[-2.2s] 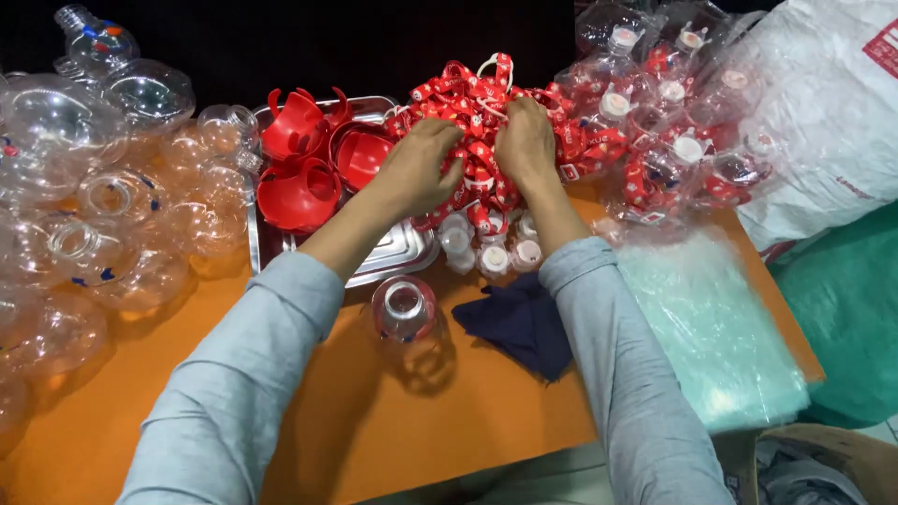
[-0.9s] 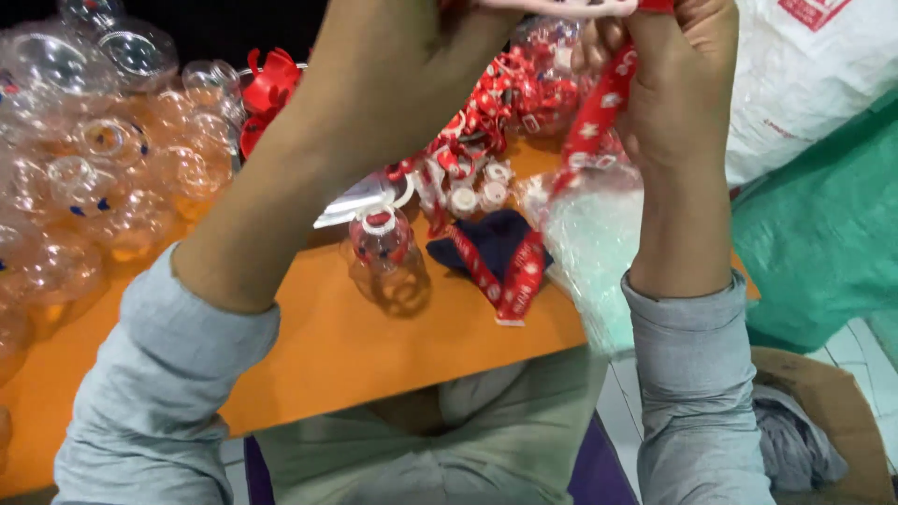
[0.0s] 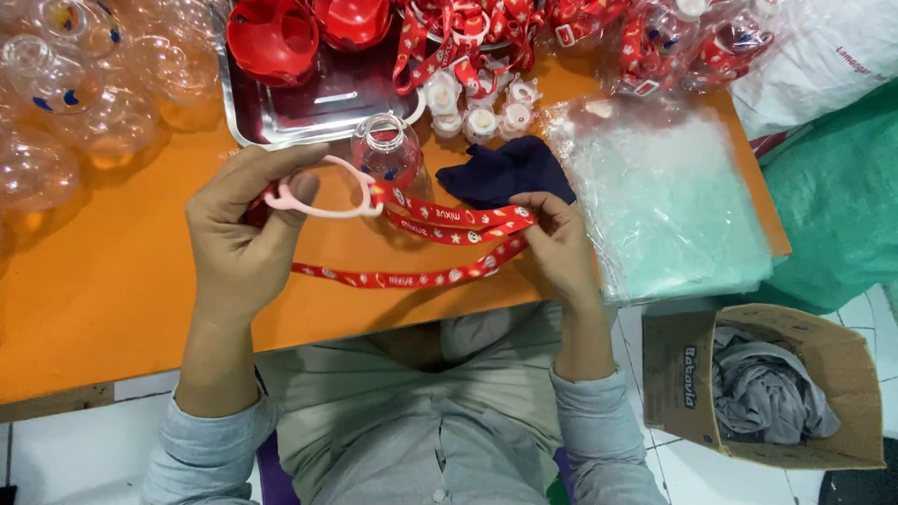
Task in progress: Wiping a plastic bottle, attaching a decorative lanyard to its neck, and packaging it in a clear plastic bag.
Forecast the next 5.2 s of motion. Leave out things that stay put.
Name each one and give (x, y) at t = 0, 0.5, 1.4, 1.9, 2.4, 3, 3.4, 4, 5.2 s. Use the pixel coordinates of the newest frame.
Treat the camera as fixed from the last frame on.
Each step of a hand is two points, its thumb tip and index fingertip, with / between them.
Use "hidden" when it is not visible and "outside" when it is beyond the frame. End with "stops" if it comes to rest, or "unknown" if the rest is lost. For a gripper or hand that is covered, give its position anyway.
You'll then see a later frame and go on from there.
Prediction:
red lanyard with pink ring: (407, 224) (426, 252) (422, 217) (412, 228) (376, 231) (419, 231) (465, 211) (460, 210) (435, 231)
left hand: (310, 178)/(321, 152) (381, 208)/(382, 176) (255, 188)/(265, 174) (216, 189)/(233, 175) (226, 194)/(236, 173) (406, 221)/(419, 161) (313, 204)/(327, 185) (296, 223)/(304, 214) (428, 236)/(395, 163)
right hand: (522, 219)/(513, 204) (507, 242)/(511, 202) (594, 204)/(607, 188) (562, 225)/(571, 208) (517, 244)/(523, 219) (470, 222)/(471, 228) (651, 135)/(628, 156) (664, 134)/(641, 154) (507, 159)/(482, 183)

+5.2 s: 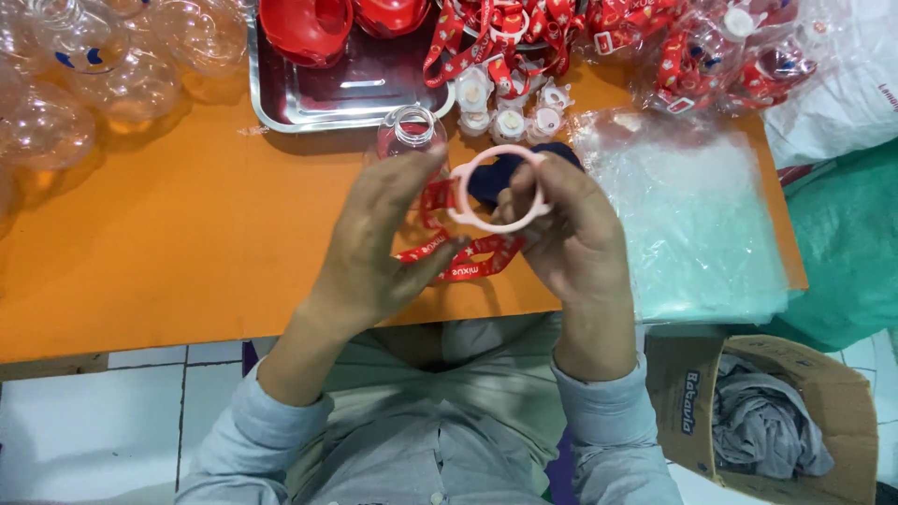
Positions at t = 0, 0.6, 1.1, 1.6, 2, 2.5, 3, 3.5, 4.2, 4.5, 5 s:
clear plastic bottle with printed eyes: (413, 143) (413, 143) (413, 143) (413, 143) (413, 143) (413, 143) (413, 143) (413, 143) (413, 143) (413, 143) (417, 166)
red lanyard with pink ring: (463, 231) (452, 238) (492, 176) (453, 189) (437, 206) (455, 230) (418, 215) (421, 215) (420, 214) (424, 223) (431, 229)
left hand: (455, 236)/(433, 158) (394, 166)/(403, 193) (316, 153)/(347, 139) (260, 168)/(271, 158) (253, 190)/(249, 244) (297, 197)/(302, 177) (384, 151)/(378, 170) (406, 125)/(396, 142) (394, 108)/(390, 127) (383, 120)/(379, 142) (384, 132)/(383, 143)
right hand: (547, 165)/(518, 188) (502, 196)/(472, 199) (756, 104)/(717, 137) (688, 146)/(657, 191) (611, 179)/(576, 194) (540, 204)/(513, 208) (450, 181)/(444, 198) (442, 144)/(450, 153) (438, 120)/(442, 142) (450, 135)/(449, 154) (449, 150)/(442, 162)

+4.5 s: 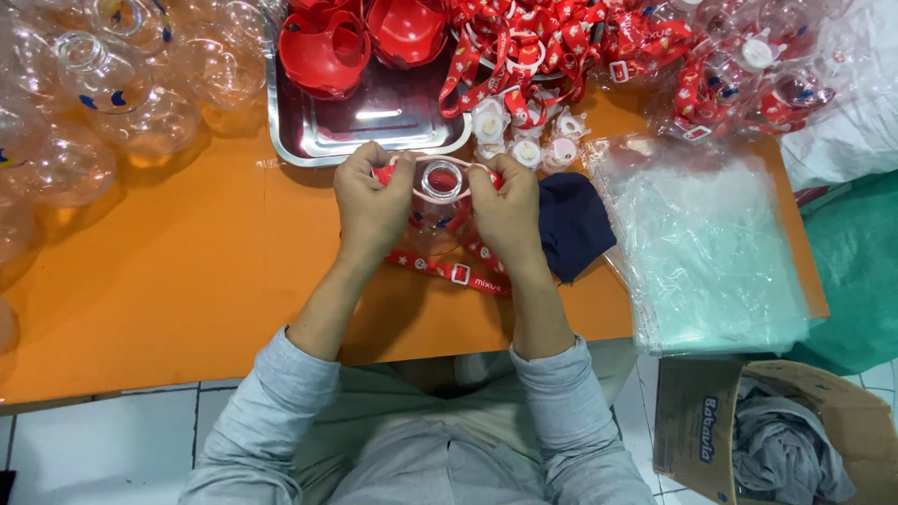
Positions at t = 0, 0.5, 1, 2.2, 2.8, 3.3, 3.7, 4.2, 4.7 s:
clear plastic bottle with printed eyes: (439, 206) (441, 205) (442, 204) (440, 170) (452, 169) (433, 168) (435, 170) (429, 174) (420, 167)
red lanyard with pink ring: (446, 260) (452, 262) (453, 261) (445, 251) (470, 252) (458, 252) (455, 258) stops
left hand: (407, 159)/(402, 180) (404, 165)/(404, 176) (405, 169)/(397, 196) (392, 176)/(397, 157) (425, 198)/(422, 172) (448, 201)/(418, 149) (446, 202)/(419, 182) (435, 206)/(403, 197) (410, 201)/(401, 182)
right hand: (473, 172)/(472, 191) (471, 185)/(464, 197) (468, 190)/(464, 200) (452, 212)/(466, 175) (484, 173)/(476, 153) (467, 186)/(464, 179) (457, 203)/(453, 203) (451, 211)/(449, 209) (451, 198)/(448, 198)

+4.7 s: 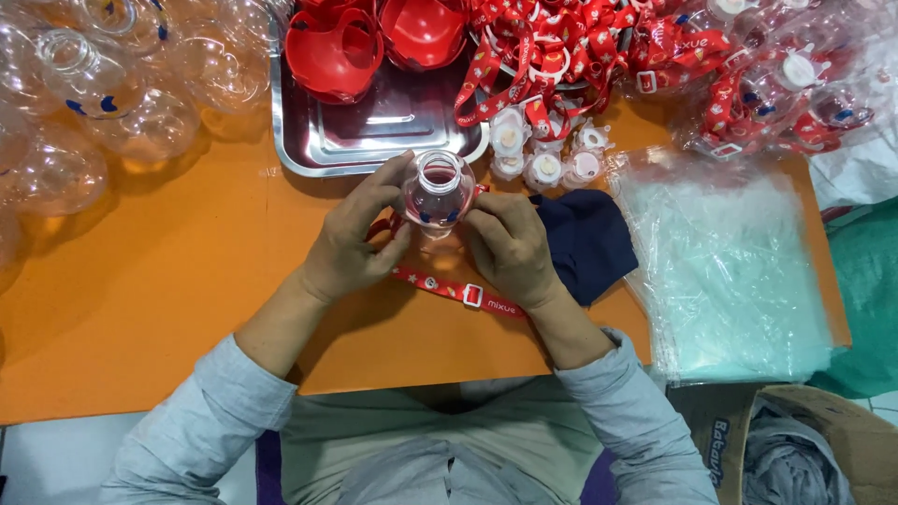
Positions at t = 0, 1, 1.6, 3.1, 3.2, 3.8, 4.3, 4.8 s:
clear plastic bottle with printed eyes: (436, 198) (440, 206) (442, 222) (440, 233) (438, 229) (458, 228) stops
red lanyard with pink ring: (463, 288) (468, 285) (469, 283) (480, 282) (492, 267) (441, 273) (432, 273) (444, 277)
left hand: (419, 221)/(411, 203) (381, 215)/(389, 183) (389, 230)/(387, 227) (471, 267)/(442, 188) (475, 266)/(442, 186) (425, 243)/(413, 211) (427, 241)/(413, 246) (426, 217)/(411, 203)
right hand: (464, 219)/(460, 219) (506, 192)/(495, 163) (483, 213)/(483, 216) (504, 190)/(507, 193) (511, 188)/(523, 172) (447, 260)/(472, 179) (434, 262)/(465, 179) (439, 260)/(469, 173)

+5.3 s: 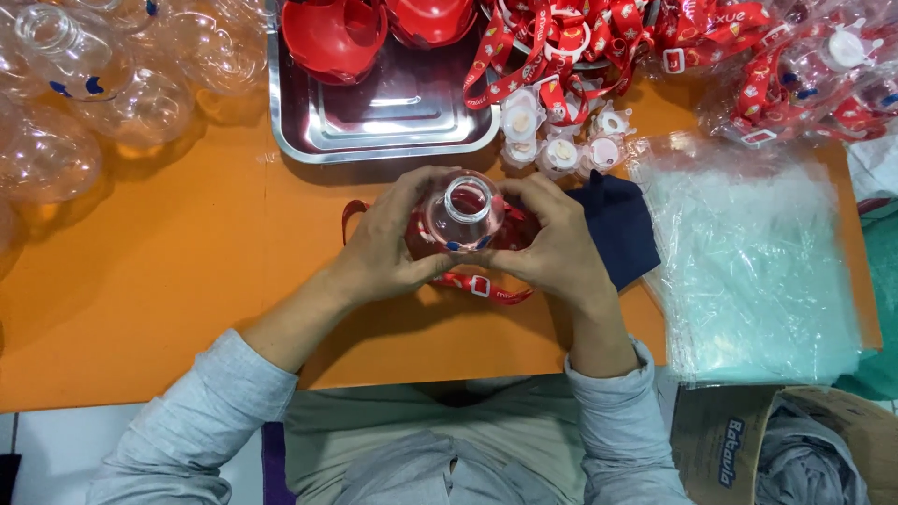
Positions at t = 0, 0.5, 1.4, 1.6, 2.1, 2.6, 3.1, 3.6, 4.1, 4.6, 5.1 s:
clear plastic bottle with printed eyes: (462, 219) (446, 217) (429, 216) (432, 223) (445, 235) (450, 234) (458, 233) stops
red lanyard with pink ring: (474, 282) (481, 280) (525, 259) (537, 275) (504, 303) (507, 310) (512, 323) stops
white crown-shaped bottle cap: (522, 114) (522, 114) (522, 114) (522, 114) (522, 114) (522, 114) (517, 122) (518, 122) (473, 218) stops
left hand: (467, 260)/(448, 173) (463, 259)/(446, 160) (449, 258)/(423, 161) (448, 267)/(427, 168) (454, 281)/(442, 181) (459, 288)/(450, 201) (457, 284)/(450, 202) (458, 284)/(454, 201) (462, 282)/(452, 197) (464, 287)/(451, 196) (467, 290)/(455, 198)
right hand: (462, 258)/(483, 187) (512, 231)/(498, 211) (579, 262)/(571, 239) (607, 306)/(598, 281) (522, 302)/(541, 283) (543, 293)/(559, 285) (498, 158)/(508, 97) (513, 136)/(519, 108) (462, 243)/(448, 188) (442, 245)/(469, 194) (436, 250)/(448, 183)

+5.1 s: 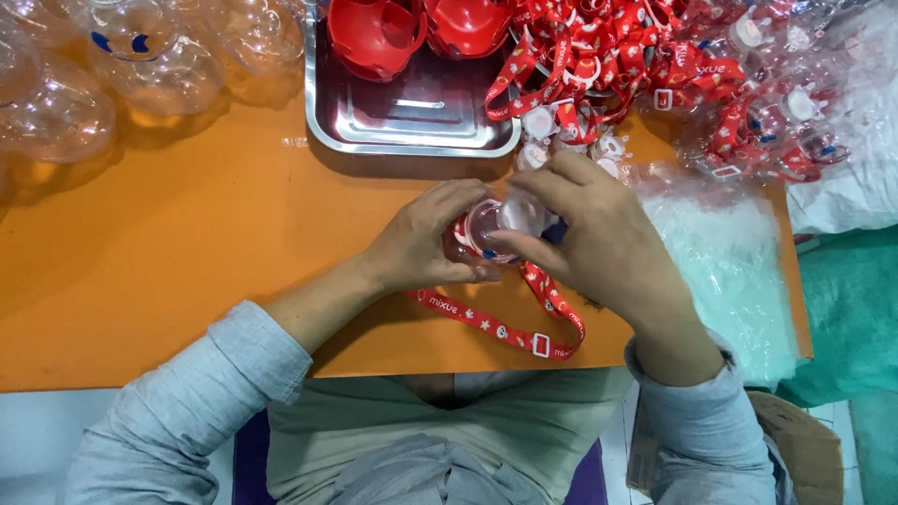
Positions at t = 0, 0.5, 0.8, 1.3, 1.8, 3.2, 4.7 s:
red lanyard with pink ring: (526, 320) (526, 320) (526, 320) (526, 320) (526, 320) (486, 275) (506, 295)
left hand: (495, 283)/(492, 196) (493, 280)/(494, 192) (494, 279)/(495, 191) (490, 290)/(490, 184) (452, 282)/(451, 211) (329, 212)/(330, 199) (445, 298)/(469, 281)
right hand: (490, 238)/(508, 178) (496, 237)/(506, 183) (494, 230)/(510, 185) (550, 261)/(591, 191) (589, 267)/(596, 249) (611, 294)/(628, 269) (558, 305)/(551, 285)

